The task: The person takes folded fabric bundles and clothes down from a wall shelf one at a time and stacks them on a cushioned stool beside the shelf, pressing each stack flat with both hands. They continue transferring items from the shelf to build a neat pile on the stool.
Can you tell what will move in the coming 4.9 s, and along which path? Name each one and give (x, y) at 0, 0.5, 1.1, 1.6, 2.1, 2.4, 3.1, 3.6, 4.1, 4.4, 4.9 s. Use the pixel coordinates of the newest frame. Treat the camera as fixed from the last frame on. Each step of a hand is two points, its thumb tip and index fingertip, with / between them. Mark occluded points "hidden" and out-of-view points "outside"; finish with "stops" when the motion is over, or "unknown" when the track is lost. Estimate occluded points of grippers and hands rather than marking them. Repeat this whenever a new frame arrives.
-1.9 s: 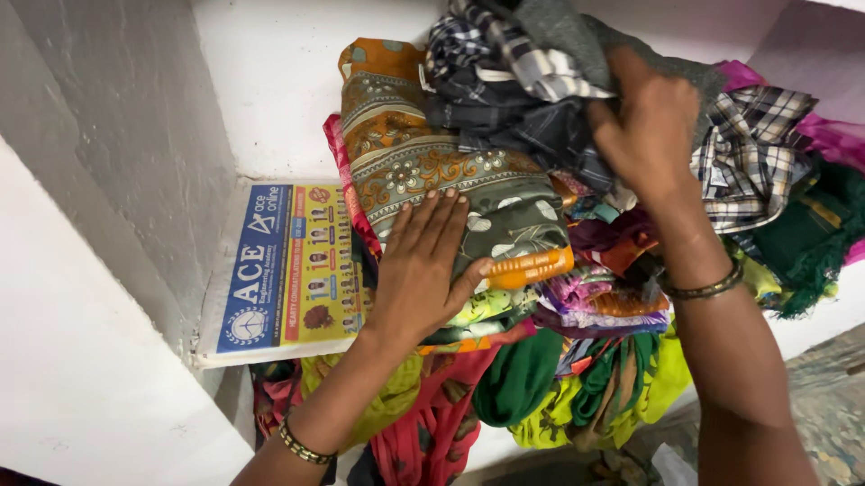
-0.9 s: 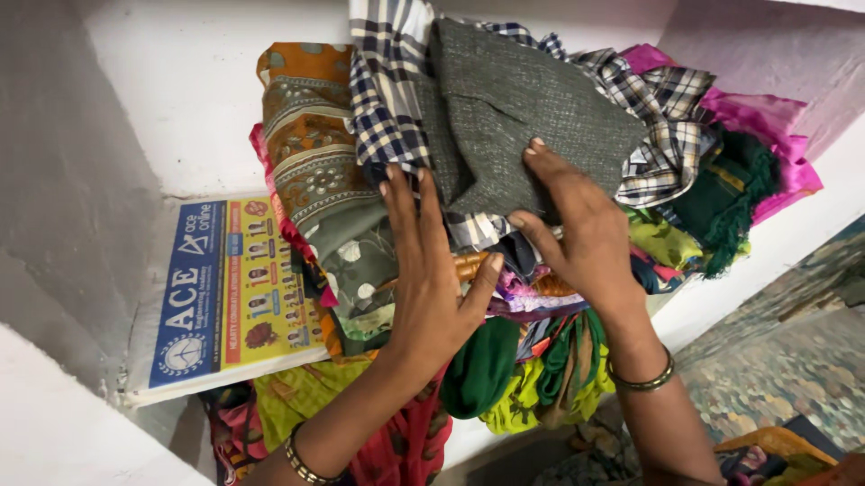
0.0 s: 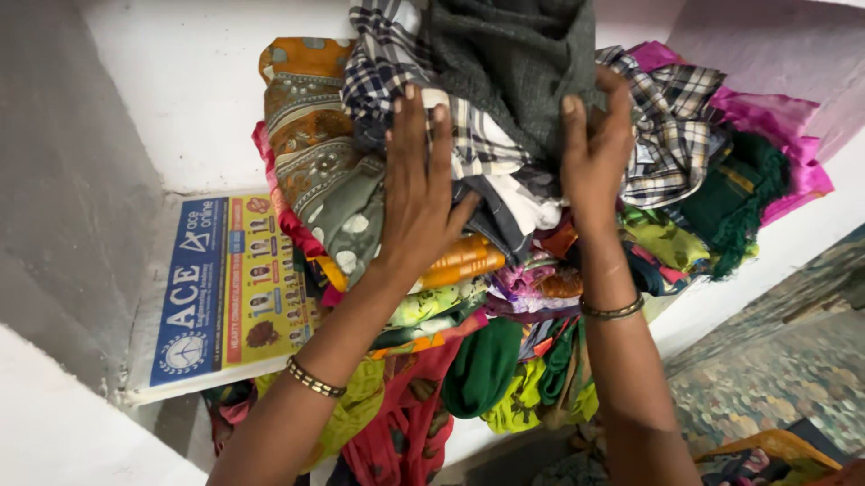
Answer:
grey trousers and white plaid shirt bundle: (500, 78) (509, 84) (504, 62) (500, 64) (503, 75) (501, 83) (546, 95) (654, 163) outside outside outside
left hand: (480, 192)/(435, 113) (466, 199)/(454, 146) (457, 194)/(479, 175) (453, 187)/(464, 131) (457, 198)/(463, 137) (461, 204)/(466, 150) (461, 201)/(467, 131) (460, 192)/(456, 136) (618, 381)/(552, 308) outside/(696, 413) outside
right hand: (572, 94)/(586, 79) (531, 145)/(543, 123) (540, 108)/(534, 90) (542, 128)/(539, 109) (498, 146)/(522, 99) (506, 141)/(566, 69) (578, 143)/(604, 116) (676, 198)/(718, 169) outside outside outside

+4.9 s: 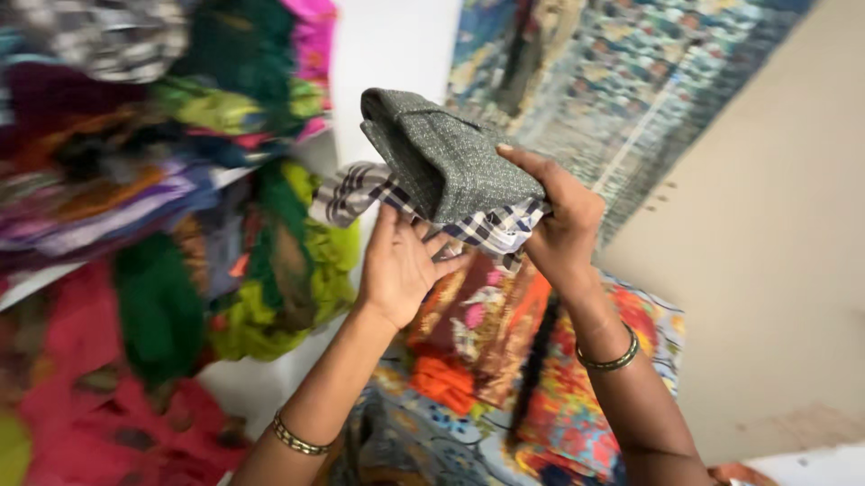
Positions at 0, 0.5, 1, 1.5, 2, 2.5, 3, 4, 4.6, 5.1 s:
grey trousers and white plaid shirt bundle: (446, 175) (623, 240) (678, 291) (610, 358) (608, 362) (603, 371) (599, 373) (603, 351) (603, 351) hidden
left hand: (387, 204)/(432, 188) (521, 209)/(584, 218) (605, 243)/(634, 254) (576, 313)/(571, 315) (612, 304)/(603, 287) (603, 356)/(605, 324) (606, 374)/(614, 344) (516, 313)/(536, 293) (188, 414)/(216, 342) outside
right hand: (506, 194)/(512, 153) (695, 274)/(671, 234) (702, 316)/(695, 293) (608, 390)/(613, 348) (577, 370)/(590, 349) (621, 381)/(641, 363) (605, 387)/(619, 362) (602, 342)/(593, 312) (360, 350)/(325, 314) (142, 396)/(92, 358)

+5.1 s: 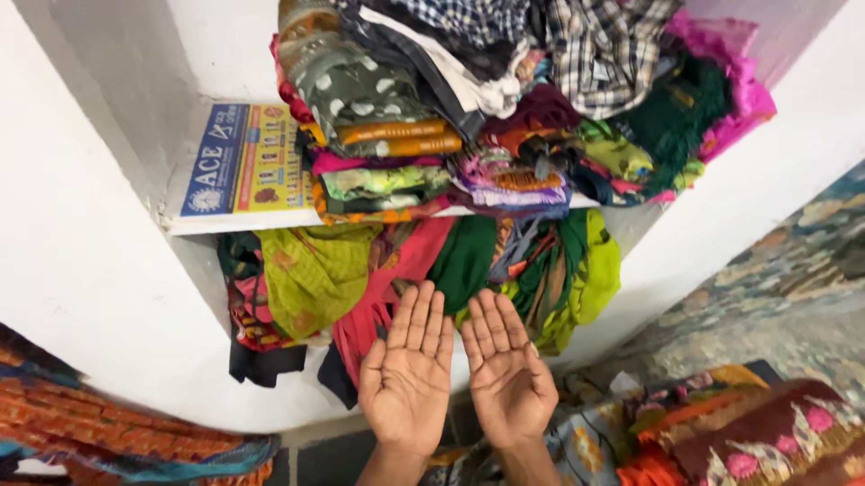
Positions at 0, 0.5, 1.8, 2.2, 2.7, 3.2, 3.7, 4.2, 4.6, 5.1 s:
navy gingham garment and white cloth bundle: (459, 30) (459, 30) outside outside outside outside outside outside outside (446, 7)
left hand: (378, 341)/(413, 289) (355, 210)/(384, 165) (410, 47)/outside (411, 52)/outside (393, 49)/(335, 6) (397, 53)/(342, 5) (399, 57)/(354, 1) (411, 56)/outside (402, 24)/(409, 7) outside/(418, 10)
right hand: (533, 345)/(502, 296) (522, 200)/(496, 157) (420, 23)/outside (423, 7)/outside outside (431, 29)/outside (469, 5)/outside (494, 24)/outside (520, 50)/(523, 11) (501, 50)/(489, 17)

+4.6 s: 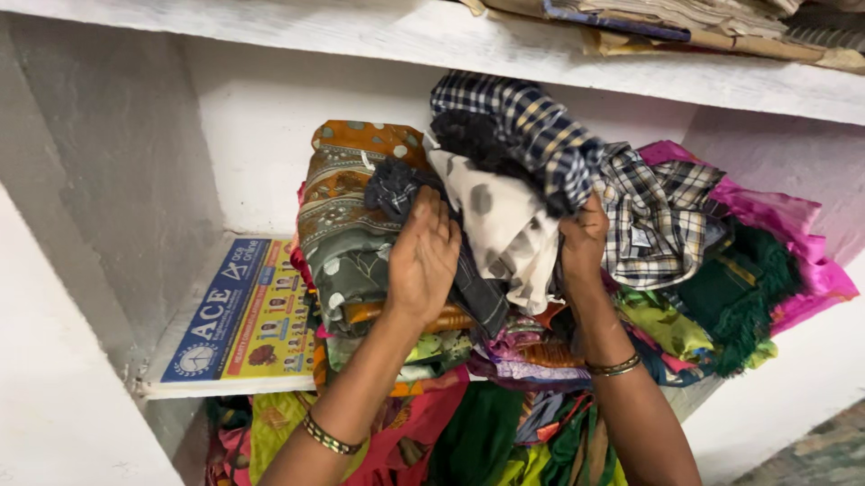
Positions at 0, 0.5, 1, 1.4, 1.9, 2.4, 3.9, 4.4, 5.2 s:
navy gingham garment and white cloth bundle: (514, 162) (472, 193) (473, 207) (553, 303) outside hidden outside outside hidden
left hand: (421, 210)/(433, 182) (408, 191)/(442, 185) (414, 229)/(461, 214) (477, 326)/(516, 272) outside outside outside outside outside
right hand: (554, 221)/(557, 185) (537, 252)/(521, 209) (492, 343)/(482, 235) outside/(558, 330) outside unknown

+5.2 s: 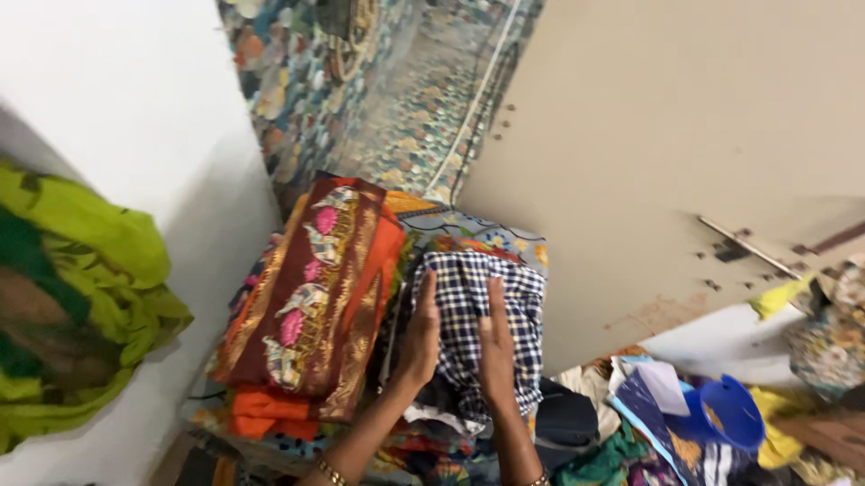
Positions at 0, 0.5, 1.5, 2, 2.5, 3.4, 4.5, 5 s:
dark grey plaid shorts: hidden hidden hidden hidden hidden outside outside (47, 425)
left hand: (433, 308)/(431, 271) (167, 384)/(209, 306) unknown
right hand: (482, 313)/(490, 281) (405, 316)/(336, 279) outside outside outside outside outside (189, 454)/(217, 330)

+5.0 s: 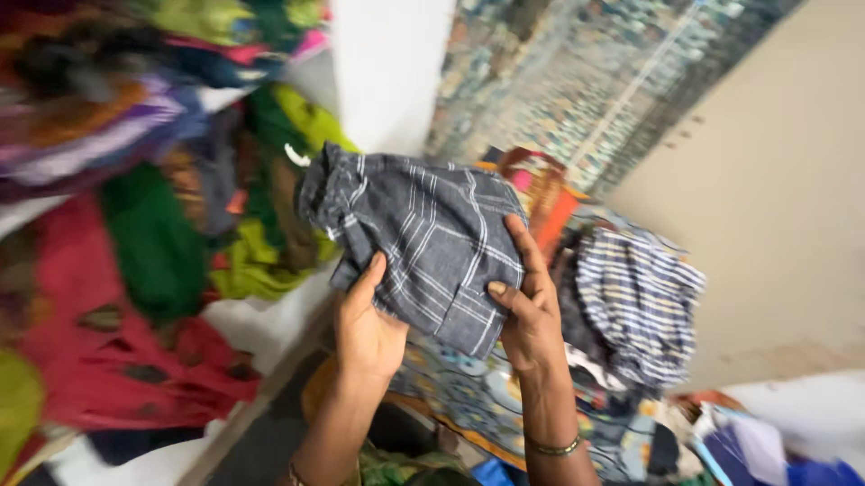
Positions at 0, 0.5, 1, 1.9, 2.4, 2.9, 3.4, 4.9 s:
dark grey plaid shorts: (419, 246) (666, 255) (629, 296) (623, 296) (625, 296) (644, 295) (644, 295) hidden
left hand: (376, 262)/(382, 234) (623, 248)/(620, 228) (583, 337)/(583, 336) (606, 325)/(605, 289) (608, 324)/(608, 288) (574, 281)/(577, 257) (440, 275)/(474, 232) (47, 247)/(79, 172)
right hand: (489, 295)/(508, 222) (712, 296)/(738, 248) (685, 348)/(682, 305) (617, 321)/(643, 297) (618, 319)/(645, 296) (681, 302)/(682, 277) (601, 271)/(563, 232) (231, 156)/(195, 117)

